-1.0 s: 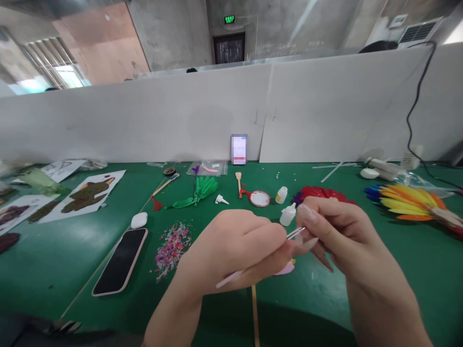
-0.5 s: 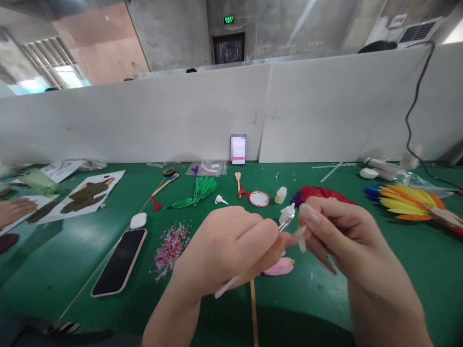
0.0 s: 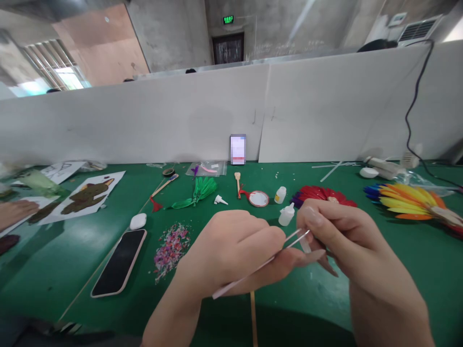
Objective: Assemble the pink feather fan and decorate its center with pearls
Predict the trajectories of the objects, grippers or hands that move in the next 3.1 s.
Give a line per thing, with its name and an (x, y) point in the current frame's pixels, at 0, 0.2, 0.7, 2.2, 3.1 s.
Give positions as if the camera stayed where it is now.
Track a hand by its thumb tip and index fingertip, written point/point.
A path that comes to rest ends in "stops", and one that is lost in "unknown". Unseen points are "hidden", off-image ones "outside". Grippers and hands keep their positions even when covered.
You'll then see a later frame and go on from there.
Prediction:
pink tweezers: (262, 265) (262, 263) (262, 266) (256, 264) (251, 259)
left hand: (295, 247)/(276, 257) (291, 242)/(276, 259) (288, 240)/(275, 265) (286, 240)/(270, 259) (280, 234)/(271, 251)
right hand: (304, 211)/(313, 249) (304, 210)/(316, 250) (301, 211)/(316, 247) (300, 215)/(301, 237) (308, 213)/(310, 243)

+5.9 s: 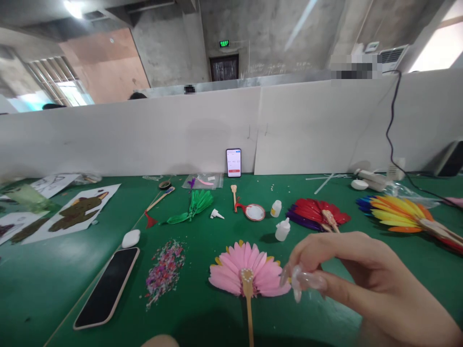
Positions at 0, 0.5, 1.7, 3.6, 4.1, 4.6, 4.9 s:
pink tweezers: hidden hidden (250, 295) hidden hidden (82, 325) (204, 247)
right hand: (299, 277)/(298, 281) (295, 234)/(291, 267) (284, 242)/(290, 274) (317, 254)/(321, 278) (309, 252)/(312, 277) (290, 246)/(298, 283) (285, 232)/(291, 271)

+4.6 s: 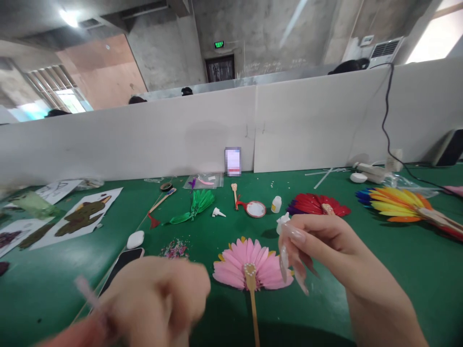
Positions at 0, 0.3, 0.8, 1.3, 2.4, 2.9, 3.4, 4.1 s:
pink tweezers: (98, 307) (205, 237) (246, 257) (255, 286) (248, 278) (250, 266) (247, 256) (248, 253)
left hand: (129, 312)/outside (238, 239)/(228, 220) (294, 286)/(262, 232) (323, 297)/(269, 276) (320, 289)/(267, 268) (270, 254)/(268, 263) (273, 250)/(266, 252) (278, 246)/(271, 248)
right hand: (285, 234)/(294, 268) (281, 221)/(288, 258) (283, 229)/(290, 265) (285, 233)/(301, 274) (277, 237)/(286, 260) (274, 231)/(282, 252) (272, 227)/(284, 249) (277, 219)/(286, 244)

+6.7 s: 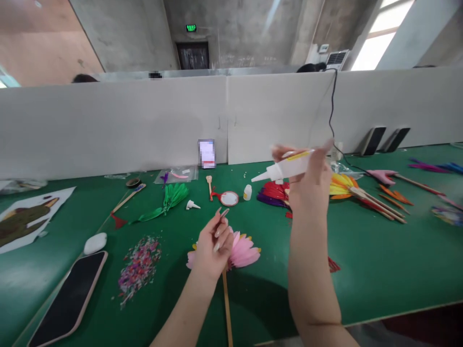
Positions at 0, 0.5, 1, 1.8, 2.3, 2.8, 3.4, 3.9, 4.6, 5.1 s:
pink tweezers: (221, 229) (214, 236) (222, 240) (223, 241) (224, 240) stops
glue bottle with pointed nozzle: (289, 167) (240, 187) (248, 197) (248, 197) (249, 196) (249, 196) (247, 196) (248, 196) (244, 197) (237, 198)
left hand: (219, 213)/(223, 222) (211, 221)/(214, 231) (218, 223)/(221, 237) (219, 224)/(223, 236) (219, 225)/(224, 238) stops
right hand: (321, 141)/(292, 159) (251, 156)/(244, 179) (258, 154)/(250, 186) (246, 171)/(260, 189) (244, 171)/(258, 184) (244, 173)/(259, 184) (245, 174)/(256, 184) (243, 175)/(255, 184) (236, 178)/(254, 187) (233, 176)/(246, 192)

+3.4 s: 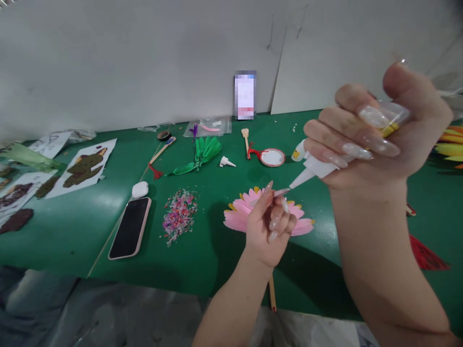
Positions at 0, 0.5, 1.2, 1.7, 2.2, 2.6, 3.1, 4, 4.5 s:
pink tweezers: (278, 207) (278, 207) (277, 207) (279, 206) (221, 196) (218, 226) (227, 230) (231, 231) (226, 231)
glue bottle with pointed nozzle: (352, 145) (351, 145) (354, 145) (353, 143) (405, 116) (435, 101) (450, 98) (439, 100) (434, 102)
left hand: (269, 188)/(279, 206) (270, 189)/(279, 203) (272, 189)/(278, 204) (272, 188)/(281, 206) (231, 188)/(234, 195) (234, 220)/(230, 236) (239, 224)/(233, 243) (241, 224)/(231, 245) (240, 222)/(228, 246)
right hand: (413, 70)/(373, 120) (386, 83)/(372, 120) (387, 81)/(375, 126) (387, 71)/(385, 128) unknown

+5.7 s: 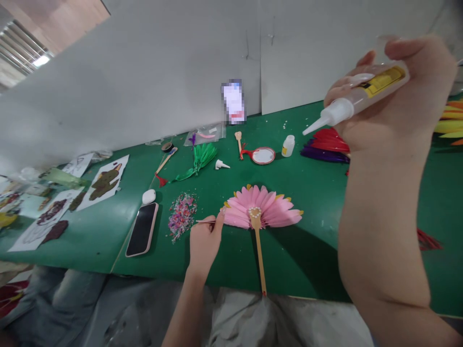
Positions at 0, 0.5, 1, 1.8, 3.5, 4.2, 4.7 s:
pink tweezers: (211, 222) (185, 217) (152, 156) (256, 150) (192, 130) (200, 132) (172, 126)
glue bottle with pointed nozzle: (363, 95) (369, 92) (324, 112) (276, 133) (238, 158) (235, 161) (235, 161)
left hand: (224, 212)/(216, 236) (198, 206)/(196, 230) (160, 137)/(174, 148) (262, 144)/(264, 135) (208, 109)/(219, 112) (221, 115)/(223, 117) (189, 102)/(195, 110)
right hand: (381, 57)/(401, 57) (386, 54)/(422, 54) unknown

